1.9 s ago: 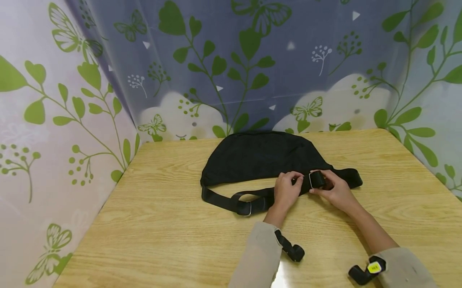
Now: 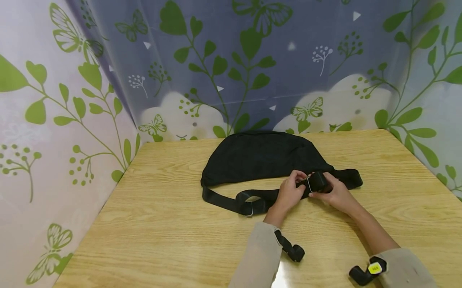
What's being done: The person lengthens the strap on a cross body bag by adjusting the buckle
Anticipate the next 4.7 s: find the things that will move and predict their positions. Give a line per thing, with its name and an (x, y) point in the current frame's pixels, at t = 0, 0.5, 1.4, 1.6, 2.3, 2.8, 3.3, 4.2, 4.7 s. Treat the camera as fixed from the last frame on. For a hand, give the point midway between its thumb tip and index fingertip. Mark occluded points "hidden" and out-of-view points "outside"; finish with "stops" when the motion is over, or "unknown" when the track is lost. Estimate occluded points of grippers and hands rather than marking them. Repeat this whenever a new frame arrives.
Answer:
left hand: (302, 179) (307, 184) (310, 188) (309, 188) (308, 185) (308, 185) (308, 186) (308, 183) (302, 176)
right hand: (307, 182) (310, 179) (311, 182) (311, 181) (319, 180) (313, 180) (309, 182) (324, 179) (307, 180)

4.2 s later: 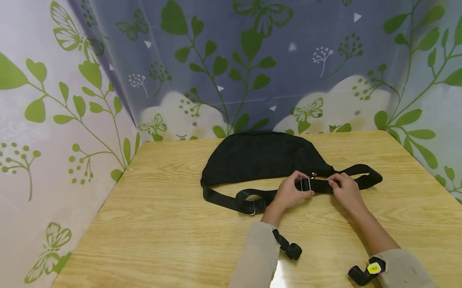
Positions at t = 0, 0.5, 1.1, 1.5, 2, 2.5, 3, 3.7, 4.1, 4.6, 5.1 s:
left hand: (307, 184) (302, 176) (300, 177) (301, 177) (301, 176) (298, 176) (297, 177) (298, 176) (301, 175) (306, 184) (309, 186)
right hand: (324, 179) (307, 180) (308, 179) (307, 180) (309, 178) (311, 176) (310, 176) (310, 176) (308, 181) stops

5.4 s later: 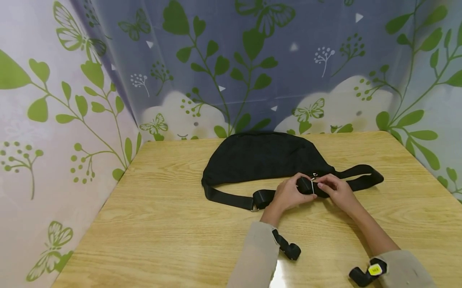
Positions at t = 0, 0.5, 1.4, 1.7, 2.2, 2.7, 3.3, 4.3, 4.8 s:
left hand: (309, 185) (306, 183) (309, 186) (309, 187) (306, 184) (305, 182) (307, 183) (257, 194) (229, 204)
right hand: (312, 182) (319, 181) (310, 183) (311, 184) (319, 180) (324, 177) (322, 178) (300, 188) (292, 203)

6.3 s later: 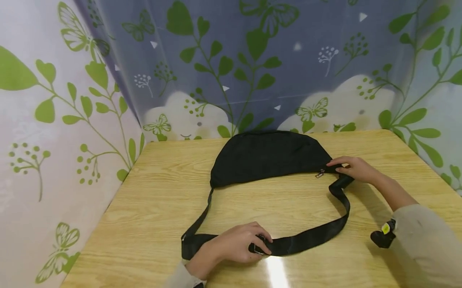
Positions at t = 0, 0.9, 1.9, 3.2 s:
left hand: (265, 249) (228, 208) (292, 241) (220, 171)
right hand: (327, 167) (327, 167) (327, 170) (273, 261)

